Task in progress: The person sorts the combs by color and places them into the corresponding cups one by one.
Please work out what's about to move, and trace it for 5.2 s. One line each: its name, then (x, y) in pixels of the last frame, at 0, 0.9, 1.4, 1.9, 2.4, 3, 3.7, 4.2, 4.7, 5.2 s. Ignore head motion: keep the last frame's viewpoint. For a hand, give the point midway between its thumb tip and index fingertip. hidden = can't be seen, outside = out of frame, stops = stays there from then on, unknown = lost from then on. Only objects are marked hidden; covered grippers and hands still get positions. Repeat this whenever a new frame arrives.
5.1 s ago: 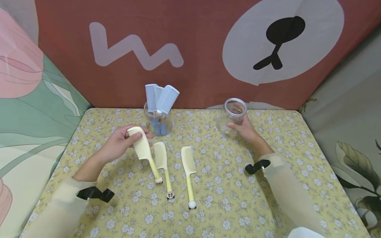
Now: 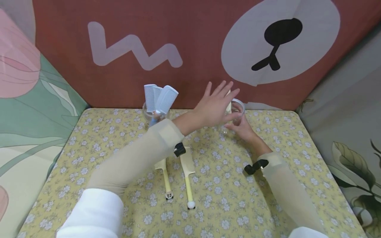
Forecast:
pale yellow comb: (163, 165) (163, 165) (163, 165) (163, 165) (161, 165) (153, 168) (157, 159) (170, 156) (185, 139) (208, 106)
left hand: (241, 102) (212, 142) (189, 148) (170, 155) (161, 158) (149, 164) (159, 148) (176, 142) (190, 123) (213, 87)

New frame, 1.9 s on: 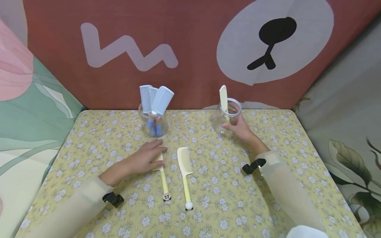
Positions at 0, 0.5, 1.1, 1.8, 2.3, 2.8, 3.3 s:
pale yellow comb: (161, 167) (158, 167) (150, 170) (153, 160) (166, 158) (180, 140) (202, 107)
left hand: (167, 156) (158, 159) (146, 165) (155, 149) (172, 143) (186, 124) (208, 88)

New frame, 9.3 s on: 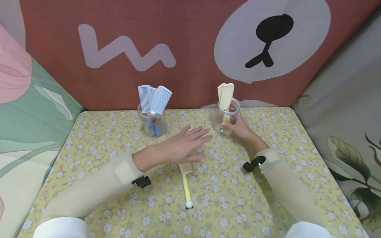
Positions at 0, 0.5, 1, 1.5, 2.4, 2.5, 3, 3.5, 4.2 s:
pale yellow comb: (186, 169) (186, 169) (186, 169) (182, 168) (187, 163) (189, 162) (194, 157) (206, 139) hidden
left hand: (210, 148) (192, 152) (186, 154) (184, 157) (193, 145) (195, 145) (202, 139) (216, 121) unknown

